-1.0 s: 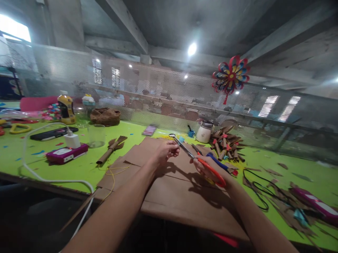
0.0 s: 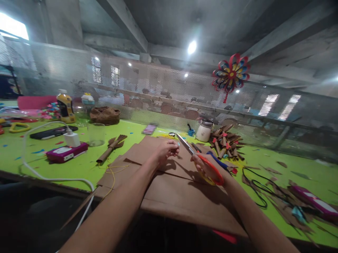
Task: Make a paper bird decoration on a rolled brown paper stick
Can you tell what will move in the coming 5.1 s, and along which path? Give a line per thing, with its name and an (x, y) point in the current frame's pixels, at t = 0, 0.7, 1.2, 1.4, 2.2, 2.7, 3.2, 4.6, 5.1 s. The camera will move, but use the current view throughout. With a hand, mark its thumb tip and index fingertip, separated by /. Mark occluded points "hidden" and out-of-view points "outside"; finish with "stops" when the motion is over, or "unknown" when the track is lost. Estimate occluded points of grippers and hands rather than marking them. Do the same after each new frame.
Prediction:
red and yellow handled scissors: (200, 160) (195, 163) (197, 168) stops
light blue paper star: hidden (181, 146) (189, 150) (187, 148) (188, 151) (187, 147) (186, 147) (188, 150) (187, 150)
left hand: (180, 147)/(177, 148) (184, 145)/(183, 148) (190, 150)/(190, 155) (189, 148)/(189, 154) (190, 153)/(188, 158) (187, 148)/(188, 150) (186, 148)/(186, 150) (188, 152)/(186, 152) (188, 151)/(186, 152)
right hand: (193, 158)/(195, 166) (196, 163)/(197, 162) (189, 149)/(188, 152) (186, 148)/(185, 149) (190, 147)/(188, 151) (189, 149)/(187, 149) (189, 152)/(187, 151) (194, 149)/(190, 151) (192, 152)/(189, 150)

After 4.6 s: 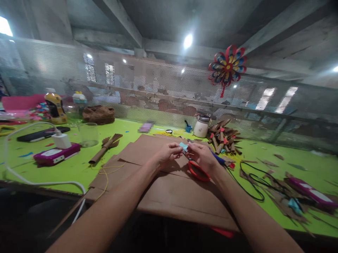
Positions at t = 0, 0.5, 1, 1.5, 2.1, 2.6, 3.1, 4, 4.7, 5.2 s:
right hand: (190, 146)/(186, 148) (188, 150)/(185, 147) (188, 149)/(185, 147) (189, 147)/(186, 148) (189, 148)/(186, 148) (188, 148)/(185, 148) (188, 149)/(185, 148) (189, 148)/(186, 149) (189, 148)/(184, 147) (185, 151)/(185, 151)

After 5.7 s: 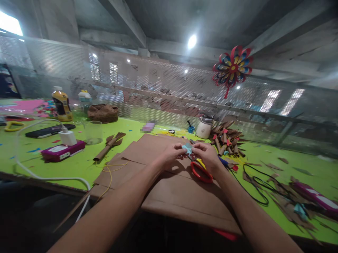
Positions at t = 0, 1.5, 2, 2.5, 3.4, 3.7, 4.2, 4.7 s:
light blue paper star: (187, 149) (186, 149) (187, 152) (186, 153) (186, 149) (184, 149) (181, 147) (180, 150)
rolled brown paper stick with wings and tail: (109, 146) (109, 146) (117, 130) (122, 119) (181, 134) (181, 135) (173, 134) (173, 135)
blue hot glue gun: (223, 162) (223, 162) (223, 162) (223, 162) (223, 162) (223, 162) (223, 162) (215, 146)
left hand: (190, 151)/(188, 152) (141, 116)/(142, 117) unknown
right hand: (191, 149)/(191, 150) (187, 150)/(190, 151) (188, 153)/(187, 150) (188, 153)/(186, 152) (187, 148)/(187, 150) (184, 149)/(185, 151) (210, 141)/(210, 143) (214, 150)/(216, 151)

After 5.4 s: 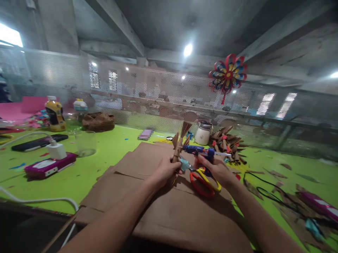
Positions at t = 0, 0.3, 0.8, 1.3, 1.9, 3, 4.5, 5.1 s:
blue hot glue gun: (202, 152) (202, 153) (203, 153) (203, 153) (206, 151) (200, 176) stops
right hand: (200, 157)/(197, 166) (200, 157)/(198, 166) (200, 156)/(199, 165) (200, 157)/(200, 166) (202, 156)/(202, 162) (191, 162)/(191, 165) unknown

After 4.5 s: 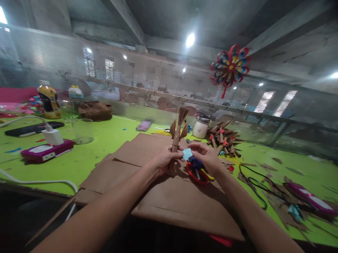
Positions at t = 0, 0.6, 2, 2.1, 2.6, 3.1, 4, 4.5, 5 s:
light blue paper star: (187, 154) (185, 151) (186, 146) (186, 145) (185, 145) (184, 146) (182, 143) stops
rolled brown paper stick with wings and tail: (176, 138) (174, 136) (188, 143) (188, 143) (187, 144) (186, 144) (183, 141) stops
left hand: (185, 155)/(182, 150) (184, 152)/(180, 148) (185, 163)/(188, 162) (186, 158)/(188, 161) (186, 148)/(186, 162) (184, 148)/(184, 162) (182, 145)/(183, 161) stops

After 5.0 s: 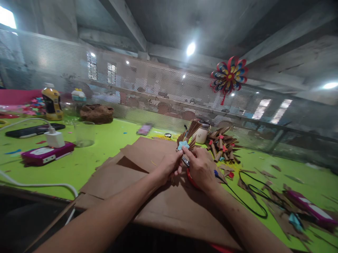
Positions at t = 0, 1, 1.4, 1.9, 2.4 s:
left hand: (182, 150)/(183, 165) (179, 147)/(184, 163) (179, 147)/(184, 162) (180, 145)/(182, 154) (180, 146)/(180, 153)
right hand: (191, 159)/(183, 148) (192, 159)/(184, 147) (191, 160)/(183, 148) (197, 152)/(195, 149) (197, 153)/(193, 151)

